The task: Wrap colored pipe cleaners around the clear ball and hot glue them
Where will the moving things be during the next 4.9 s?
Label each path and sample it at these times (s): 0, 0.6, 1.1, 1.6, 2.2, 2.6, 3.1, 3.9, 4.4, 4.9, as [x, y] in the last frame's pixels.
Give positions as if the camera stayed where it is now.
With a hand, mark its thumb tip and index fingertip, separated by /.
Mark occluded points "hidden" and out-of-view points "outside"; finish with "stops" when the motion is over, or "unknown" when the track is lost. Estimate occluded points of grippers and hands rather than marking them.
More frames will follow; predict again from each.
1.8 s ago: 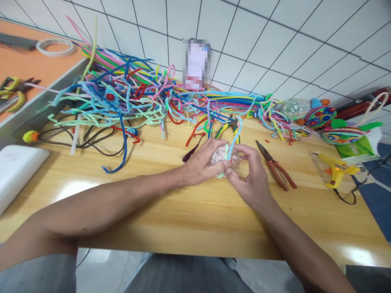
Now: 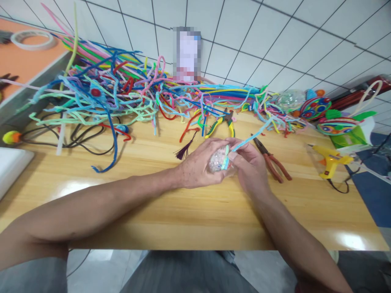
left hand: [225, 174]/[235, 144] [225, 173]/[233, 145] [224, 176]/[238, 148] [222, 178]/[239, 147] [228, 176]/[237, 151] [226, 179]/[237, 148] [228, 172]/[230, 148] [224, 179]/[234, 149] [229, 176]/[230, 151] [228, 178]/[234, 151]
right hand: [228, 153]/[230, 147] [229, 151]/[230, 148] [226, 155]/[228, 147] [229, 154]/[231, 145] [230, 152]/[231, 147] [232, 153]/[230, 144] [234, 153]/[233, 148] [231, 156]/[233, 153] [233, 155]/[235, 157] [230, 157]/[232, 155]

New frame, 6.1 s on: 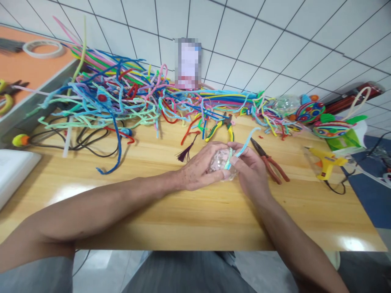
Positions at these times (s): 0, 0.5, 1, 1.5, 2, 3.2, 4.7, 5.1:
light blue pipe cleaner: [243, 149] [244, 148] [243, 147] [247, 146] [252, 146] [250, 148] [246, 150] [249, 151]
right hand: [230, 158]/[229, 148] [229, 159]/[229, 149] [231, 158]/[232, 152] [230, 159]/[232, 149] [236, 155]/[234, 153] [232, 159]/[234, 155] [231, 158]/[231, 155] [233, 156]/[235, 156]

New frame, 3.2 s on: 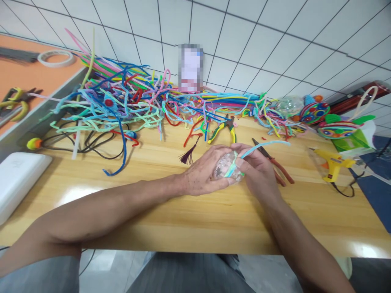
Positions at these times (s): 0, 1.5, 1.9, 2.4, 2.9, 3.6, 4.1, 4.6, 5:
light blue pipe cleaner: [252, 150] [249, 151] [251, 153] [249, 155] stops
left hand: [233, 183]/[237, 154] [235, 177]/[233, 153] [234, 182]/[236, 154] [235, 182]/[235, 150] [235, 182]/[239, 152] [231, 181]/[237, 151] [235, 174]/[231, 154] [233, 182]/[237, 152] [232, 183]/[238, 153]

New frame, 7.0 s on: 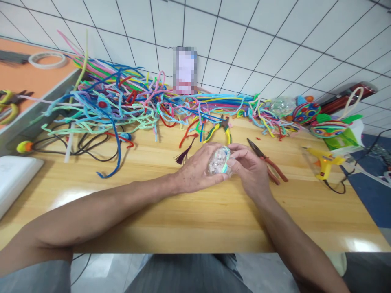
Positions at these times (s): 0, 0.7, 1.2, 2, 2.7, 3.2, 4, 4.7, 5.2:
clear plastic ball: [219, 162] [219, 160] [218, 159] [213, 156] [213, 155] [215, 157] stops
light blue pipe cleaner: [227, 161] [225, 157] [223, 156] [212, 159] [214, 160] [218, 155] stops
left hand: [228, 177]/[228, 150] [226, 174]/[227, 146] [222, 167]/[223, 145] [214, 138]/[217, 144] [214, 148]/[212, 141] [217, 166]/[218, 145] [219, 164]/[219, 144] [216, 164]/[218, 143] [215, 164]/[217, 142]
right hand: [226, 161]/[230, 160] [225, 159]/[231, 149] [230, 157]/[230, 148] [216, 170]/[222, 151] [221, 171]/[220, 167] [223, 168]/[221, 161] [224, 168]/[218, 160] [325, 173]/[312, 173] [331, 203]/[314, 200]

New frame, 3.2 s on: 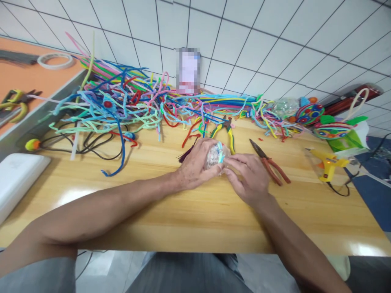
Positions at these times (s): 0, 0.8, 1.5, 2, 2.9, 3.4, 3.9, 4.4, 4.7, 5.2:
right hand: [226, 167]/[223, 161] [226, 168]/[221, 160] [328, 174]/[314, 175] [334, 205]/[316, 202] [261, 162]/[259, 159] [274, 124]/[265, 127] [266, 123]/[261, 128] [247, 115]/[244, 121] [259, 120]/[255, 126] [295, 165]/[287, 165]

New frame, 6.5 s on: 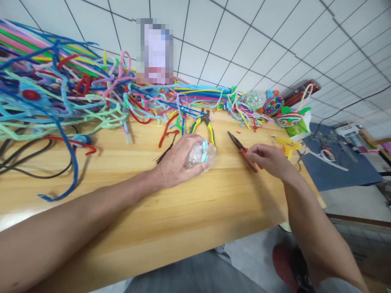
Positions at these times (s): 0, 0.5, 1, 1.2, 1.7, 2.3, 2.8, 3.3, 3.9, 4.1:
right hand: [245, 154]/[249, 160] [228, 128]/[224, 131] [235, 135]/[232, 134] [237, 148]/[233, 144] [226, 127]/[224, 128] [284, 153]/[269, 157] [288, 152]/[270, 156] [303, 142]/[300, 156] [232, 159]/[232, 157] [213, 157]/[214, 153]

